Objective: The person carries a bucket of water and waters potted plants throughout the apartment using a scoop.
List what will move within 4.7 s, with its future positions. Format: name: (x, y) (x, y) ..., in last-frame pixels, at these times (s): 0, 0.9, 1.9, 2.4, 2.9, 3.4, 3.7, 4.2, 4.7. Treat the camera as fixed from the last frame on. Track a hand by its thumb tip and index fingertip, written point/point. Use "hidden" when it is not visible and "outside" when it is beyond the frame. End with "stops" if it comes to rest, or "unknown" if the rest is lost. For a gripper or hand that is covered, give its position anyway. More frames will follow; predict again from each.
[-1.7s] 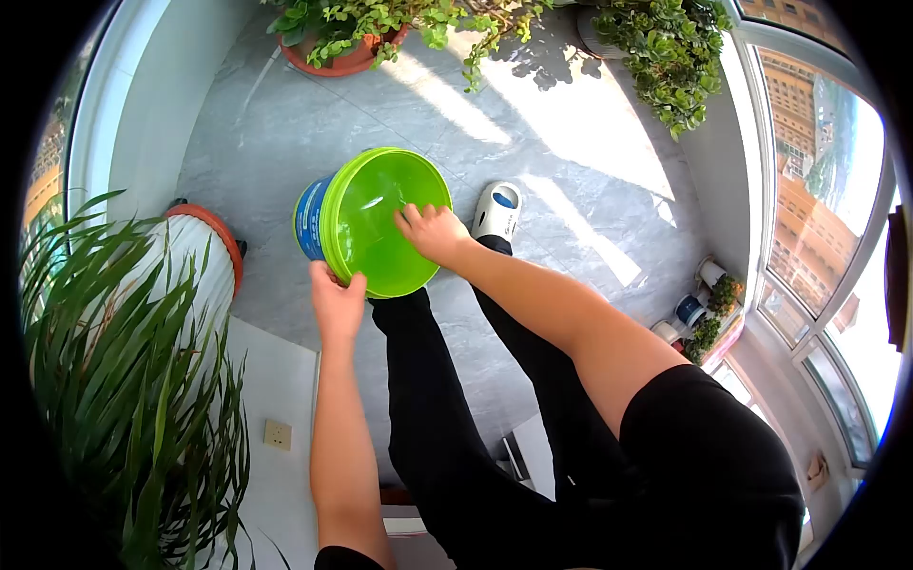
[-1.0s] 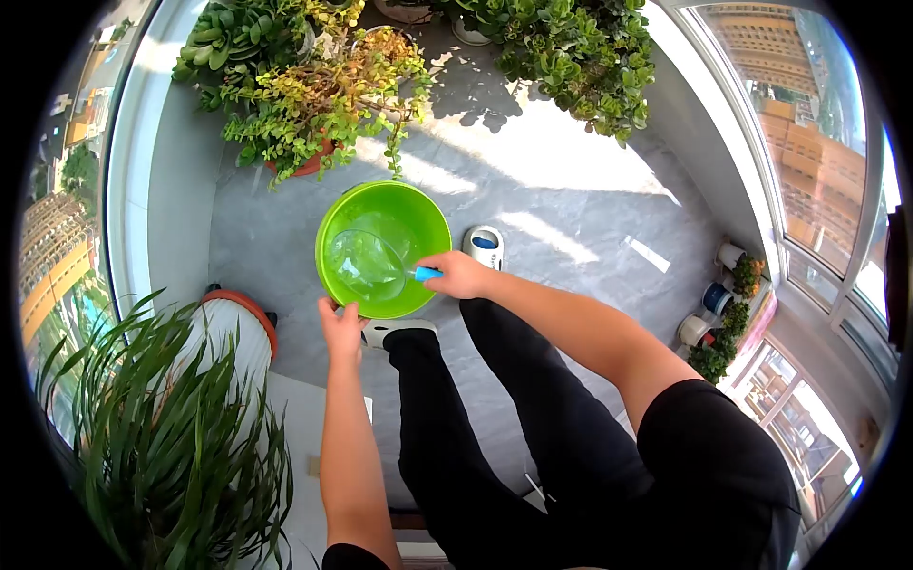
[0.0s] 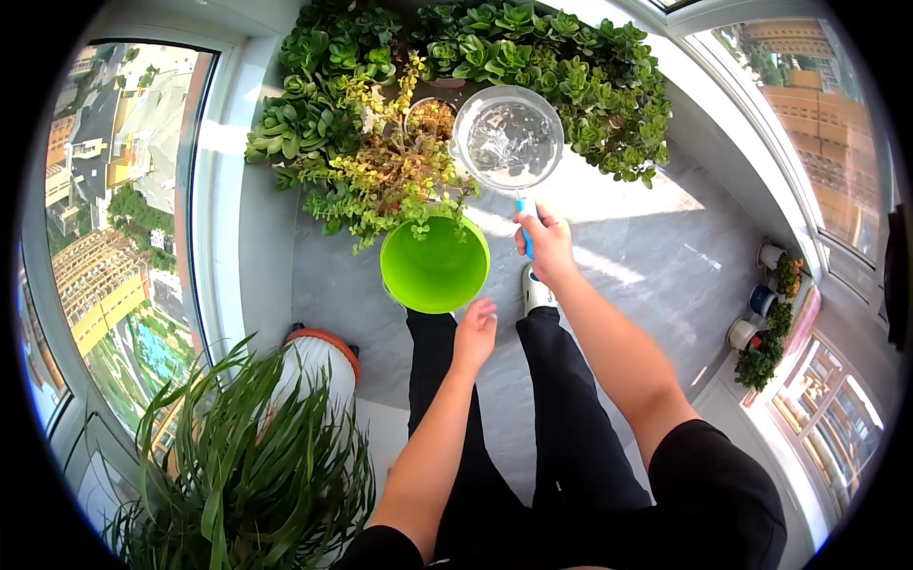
clear scoop with blue handle: (508, 140) (511, 138) (490, 120) (488, 119) (495, 132) (519, 173) (515, 171) (364, 32) (371, 45)
left hand: (504, 317)/(501, 301) (525, 348)/(525, 343) (527, 342)/(525, 338) (529, 340)/(529, 335) (529, 341)/(531, 329) (514, 351)/(517, 339) (465, 355)/(471, 340) (435, 376)/(431, 361) (484, 365)/(474, 351)
right hand: (518, 209)/(514, 202) (499, 179)/(502, 170) (477, 164)/(488, 151) (477, 165)/(486, 153) (488, 175)/(491, 165) (519, 232)/(518, 226) (516, 255)/(518, 237) (389, 85)/(388, 80) (392, 88)/(396, 85)

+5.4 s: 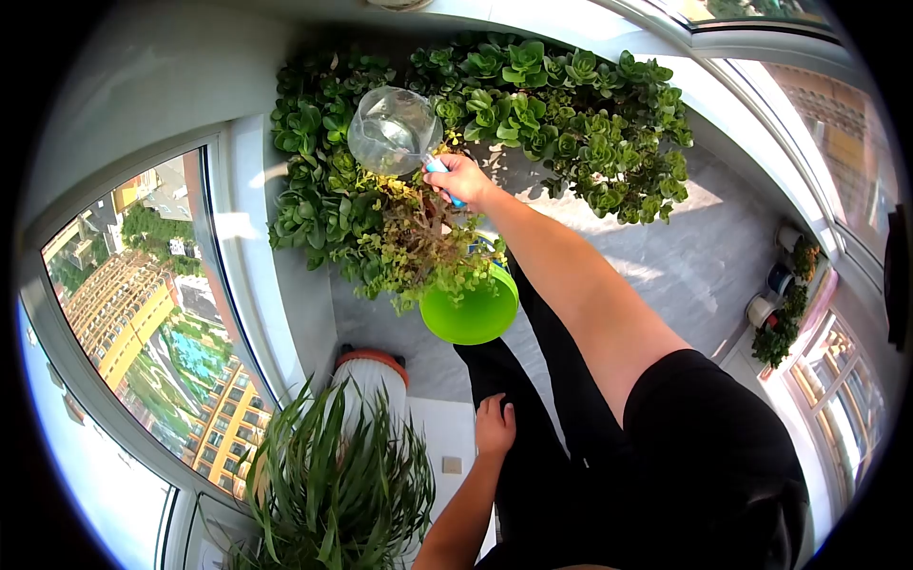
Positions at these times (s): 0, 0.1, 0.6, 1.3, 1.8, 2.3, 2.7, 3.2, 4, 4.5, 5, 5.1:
clear scoop with blue handle: (395, 133) (394, 133) (389, 136) (390, 134) (386, 121) outside outside outside outside outside outside outside
right hand: (424, 176)/(425, 172) (423, 176)/(425, 172) (422, 176)/(421, 172) (427, 173)/(422, 169) (441, 173)/(434, 168) (485, 61)/(502, 43) (439, 29)/(474, 15) (411, 27)/(450, 11) (408, 22)/(451, 2) outside outside outside

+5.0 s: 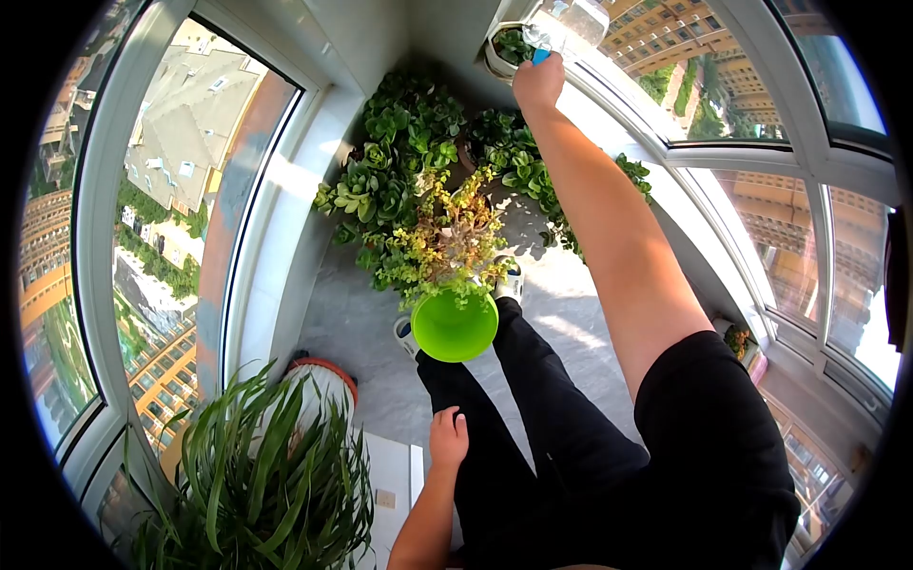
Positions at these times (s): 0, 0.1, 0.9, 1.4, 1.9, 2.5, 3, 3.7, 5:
green plastic bucket: (454, 322) (454, 322) (454, 322) (454, 322) (454, 322) (455, 316) (474, 321) (481, 336) (478, 341)
clear scoop with blue handle: (568, 24) (565, 24) (570, 24) (593, 121) (475, 350) (452, 312) (474, 321) (488, 341) (390, 348)
left hand: (461, 413)/(457, 406) (461, 412)/(458, 405) (459, 416)/(454, 408) (409, 538)/(420, 524) outside (433, 338)/(422, 333) (472, 344)/(458, 341) (453, 357)/(445, 347) (351, 263)/(356, 269)
right hand: (528, 60)/(546, 56) (526, 62)/(544, 56) (536, 68)/(560, 55) (572, 182)/(580, 169) (513, 383)/(510, 368) (479, 317)/(478, 309) (493, 325)/(486, 312) (524, 361)/(514, 356) (425, 351)/(418, 343)

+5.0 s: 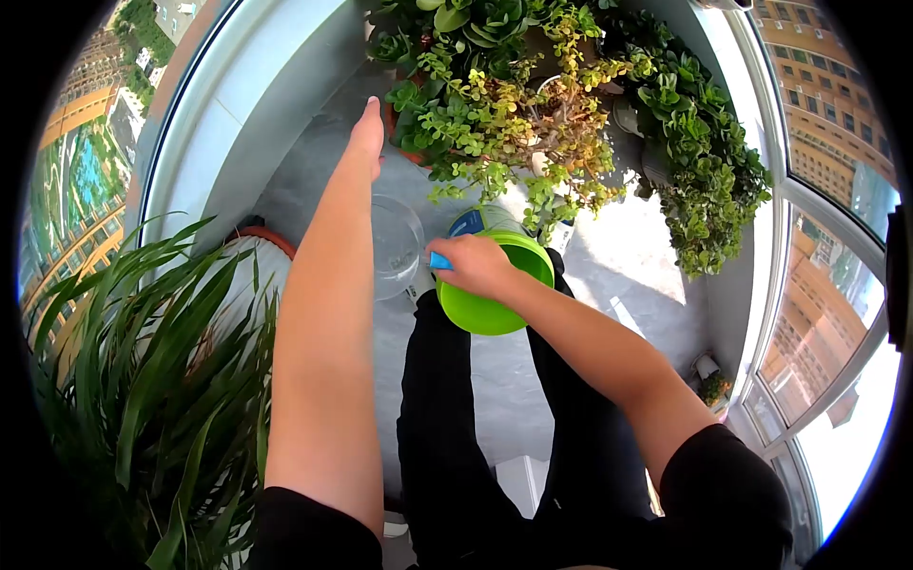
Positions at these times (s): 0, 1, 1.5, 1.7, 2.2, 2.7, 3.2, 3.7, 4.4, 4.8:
clear scoop with blue handle: (388, 247) (397, 168) (400, 168) (403, 167) (400, 164) (401, 161) (386, 192) (451, 291) (656, 44) outside
left hand: (379, 95)/(378, 113) (483, 123)/(437, 119) unknown
right hand: (443, 271)/(435, 254) (431, 216)/(436, 208) (434, 216)/(433, 211) (438, 216)/(437, 216) (441, 205)/(444, 210) (441, 208)/(449, 209) (430, 239)/(427, 214) (532, 358)/(522, 328) (685, 135)/(684, 123) (604, 31)/(616, 27)

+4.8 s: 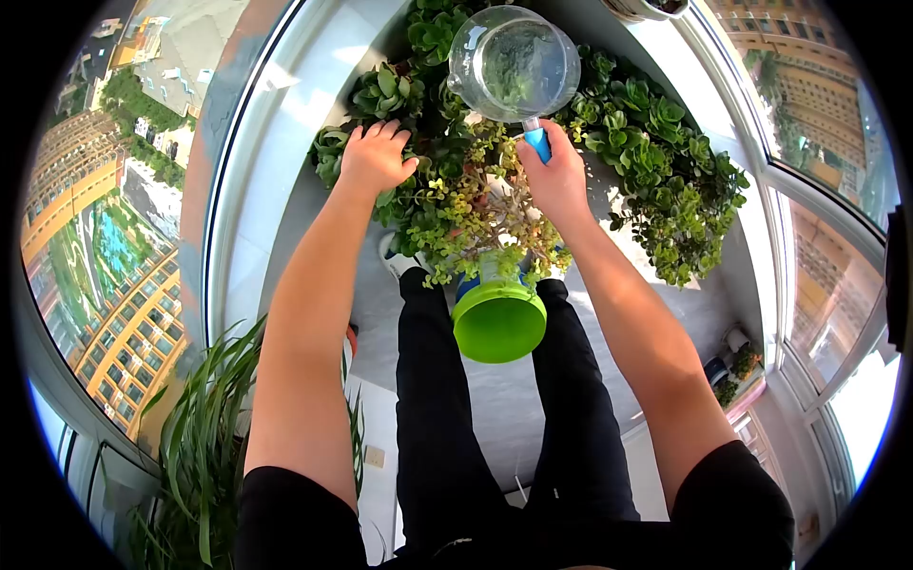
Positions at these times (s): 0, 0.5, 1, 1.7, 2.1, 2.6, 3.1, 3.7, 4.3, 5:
green plastic bucket: (498, 311) (498, 311) (498, 311) (498, 311) (498, 311) (498, 311) (498, 311) (498, 311) (529, 320) (588, 332)
clear scoop with blue handle: (514, 66) (506, 65) (480, 78) (466, 84) (463, 82) (450, 83) (436, 85) (550, 315) (546, 333) (564, 323)
left hand: (416, 158)/(410, 120) (426, 159)/(440, 112) (396, 135)/(386, 84) (388, 123)/(386, 85) (386, 122)/(384, 82) (388, 124)/(384, 83) (388, 123)/(386, 82) (463, 259)/(469, 239) (526, 329)/(511, 318) (596, 318)/(579, 313)
right hand: (520, 139)/(534, 123) (501, 129)/(518, 115) (481, 149)/(498, 130) (471, 155)/(484, 131) (473, 150)/(486, 126) (476, 156)/(477, 128) (465, 142)/(467, 115) (566, 389)/(572, 370) (574, 350)/(574, 339) (590, 327)/(584, 318)

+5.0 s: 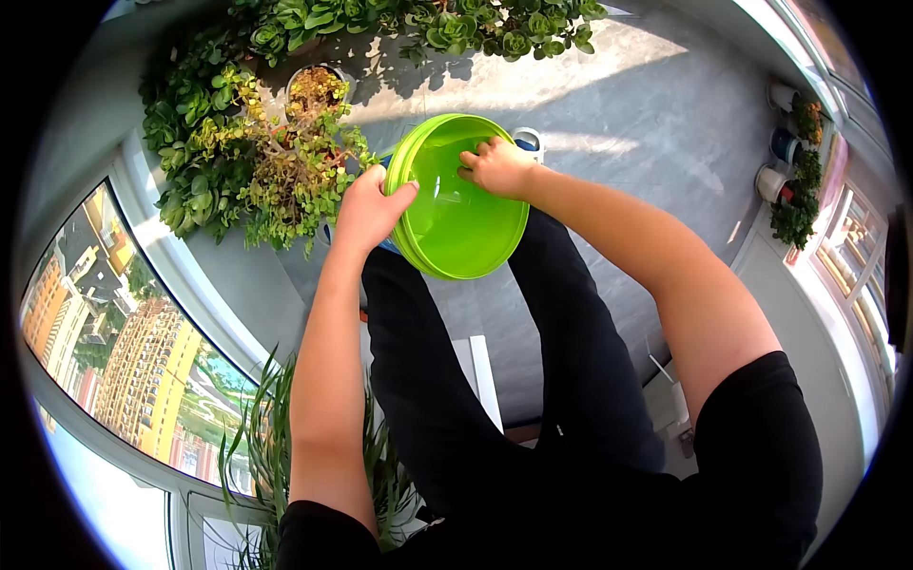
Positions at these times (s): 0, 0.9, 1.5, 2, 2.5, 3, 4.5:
green plastic bucket: (448, 197) (428, 174) (392, 198) stops
clear scoop with blue handle: (448, 199) (453, 169) (185, 189) (170, 163) (175, 167) (167, 177) (162, 175)
left hand: (413, 181)/(393, 191) (405, 210)/(397, 200) (200, 187)/(198, 172) (193, 213)/(192, 200) (196, 216)/(194, 200) (200, 209)/(196, 182) (202, 212)/(196, 180)
right hand: (486, 180)/(476, 175) (533, 228)/(514, 207) (240, 241)/(230, 214) (207, 205)/(207, 186) (208, 206)/(205, 186) (202, 217)/(196, 196) (201, 214)/(189, 194)

